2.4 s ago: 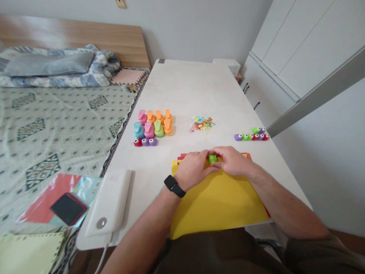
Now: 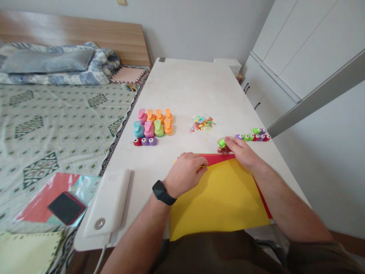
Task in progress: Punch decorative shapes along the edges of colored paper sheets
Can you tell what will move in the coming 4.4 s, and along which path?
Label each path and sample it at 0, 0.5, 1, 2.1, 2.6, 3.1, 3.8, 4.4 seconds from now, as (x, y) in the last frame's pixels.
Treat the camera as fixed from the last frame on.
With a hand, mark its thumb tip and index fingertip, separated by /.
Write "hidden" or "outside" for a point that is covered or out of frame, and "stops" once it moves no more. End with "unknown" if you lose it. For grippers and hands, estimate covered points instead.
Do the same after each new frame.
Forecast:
small green paper punch: (222, 143) (221, 138) (213, 130) (162, 143) (158, 141) stops
left hand: (205, 168)/(206, 170) (205, 168)/(206, 169) (204, 167)/(206, 169) (202, 164)/(205, 163) (200, 163)/(203, 161) (200, 164)/(203, 164) stops
right hand: (225, 138)/(221, 147) (224, 131)/(220, 141) (213, 125)/(212, 131) (159, 142)/(163, 140) (157, 143)/(160, 140) (161, 138)/(164, 134) (256, 124)/(258, 120) (258, 128)/(259, 127)

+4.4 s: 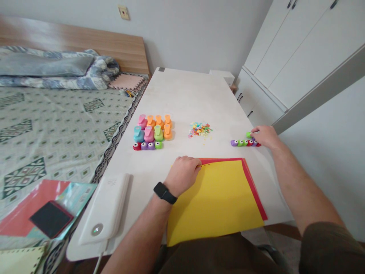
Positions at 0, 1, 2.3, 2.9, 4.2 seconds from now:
small green paper punch: (249, 135) (214, 159) (214, 159) (214, 158) (213, 161)
right hand: (252, 134)/(253, 134) (217, 163)/(214, 157) (218, 164)/(216, 158) (217, 163)/(216, 156) (215, 168)/(210, 159)

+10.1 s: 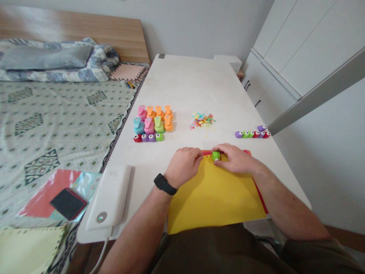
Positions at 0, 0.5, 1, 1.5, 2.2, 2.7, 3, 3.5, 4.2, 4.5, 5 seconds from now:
small green paper punch: (216, 155) (216, 156) (216, 156) (216, 156) (216, 156) (215, 156) (216, 156) (215, 157) (216, 156) (217, 152) (222, 139)
left hand: (201, 157)/(202, 159) (201, 157)/(201, 160) (201, 157)/(202, 160) (201, 157)/(202, 160) (201, 157)/(202, 159) (217, 167)/(208, 154) (221, 166)/(213, 154) (219, 165)/(213, 155) (218, 165)/(210, 152) (206, 157)/(206, 154) (205, 157)/(205, 155)
right hand: (216, 163)/(212, 154) (216, 163)/(213, 155) (215, 163)/(213, 156) (214, 163)/(212, 156) (214, 162)/(212, 156) (214, 161)/(212, 156) (217, 160)/(216, 158) (217, 160)/(216, 159) (214, 161)/(213, 155) (214, 159)/(213, 153) (224, 139)/(219, 137)

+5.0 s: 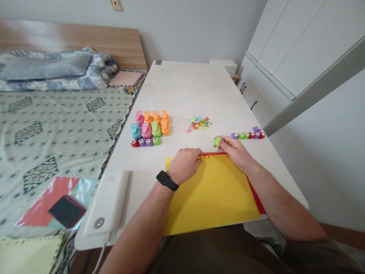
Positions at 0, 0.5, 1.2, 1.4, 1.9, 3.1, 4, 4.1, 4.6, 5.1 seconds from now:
small green paper punch: (217, 142) (222, 139) (219, 144) (215, 149) (213, 138) (189, 135) (163, 140) stops
left hand: (202, 160)/(202, 158) (199, 162)/(200, 159) (199, 167)/(203, 168) (196, 166)/(199, 169) (195, 165)/(198, 169) (195, 162)/(195, 165) stops
right hand: (219, 141)/(214, 140) (226, 134)/(218, 140) (223, 140)/(217, 146) (217, 147)/(212, 152) (217, 136)/(211, 139) (189, 130)/(190, 137) (161, 145)/(164, 138) (164, 144)/(163, 138) (167, 142)/(167, 139) (225, 121)/(227, 117)

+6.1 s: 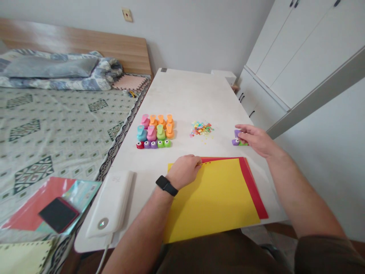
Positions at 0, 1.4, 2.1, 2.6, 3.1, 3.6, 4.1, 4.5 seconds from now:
small purple paper punch: (237, 133) (215, 156) (216, 156) (215, 156) (216, 157) (216, 157) (215, 158) (214, 159)
right hand: (239, 135)/(235, 127) (216, 162)/(213, 156) (216, 162)/(214, 155) (215, 162)/(213, 155) (216, 163)/(214, 157) (216, 164)/(215, 158) (215, 165)/(214, 157) (215, 166)/(214, 158)

